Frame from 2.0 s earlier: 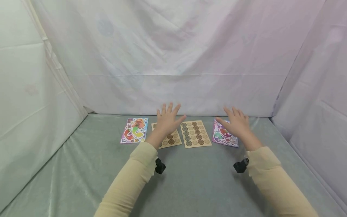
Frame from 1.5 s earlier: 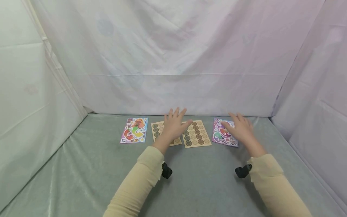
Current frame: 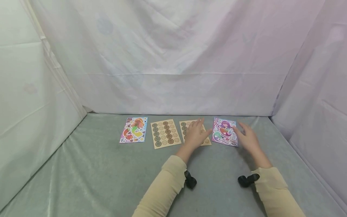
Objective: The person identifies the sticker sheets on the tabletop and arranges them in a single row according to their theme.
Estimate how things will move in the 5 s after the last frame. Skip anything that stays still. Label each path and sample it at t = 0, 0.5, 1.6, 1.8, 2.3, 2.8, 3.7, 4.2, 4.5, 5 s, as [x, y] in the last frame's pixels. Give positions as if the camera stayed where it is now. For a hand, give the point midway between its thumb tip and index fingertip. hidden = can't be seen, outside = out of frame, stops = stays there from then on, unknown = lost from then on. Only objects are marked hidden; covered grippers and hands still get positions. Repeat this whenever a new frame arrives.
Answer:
left hand: [209, 124] [213, 126] [218, 133] [218, 133] [219, 134] [219, 132] [217, 129] [215, 129] [213, 128] [211, 127]

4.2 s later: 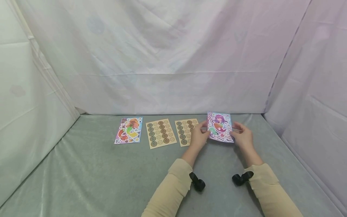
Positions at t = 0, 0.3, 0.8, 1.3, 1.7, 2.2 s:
purple-haired mermaid sticker sheet: [220, 127] [220, 126] [218, 125] [216, 124] [213, 123] [208, 123]
left hand: [210, 127] [208, 127] [205, 125] [203, 124] [199, 122] [193, 120]
right hand: [235, 128] [235, 127] [233, 125] [232, 124] [229, 123] [223, 122]

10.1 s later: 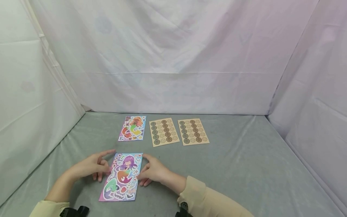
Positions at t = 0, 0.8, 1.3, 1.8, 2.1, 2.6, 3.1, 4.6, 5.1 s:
left hand: [111, 160] [112, 150] [111, 138] [115, 131] [115, 127] stops
right hand: [138, 167] [143, 156] [143, 147] [143, 138] [143, 136] [142, 133] [142, 131] stops

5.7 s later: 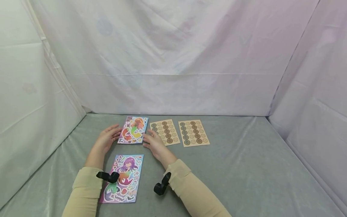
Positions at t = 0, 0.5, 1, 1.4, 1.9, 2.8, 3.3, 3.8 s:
left hand: [117, 127] [118, 128] [118, 128] [117, 126] [117, 124] [118, 122] [119, 119] [121, 118]

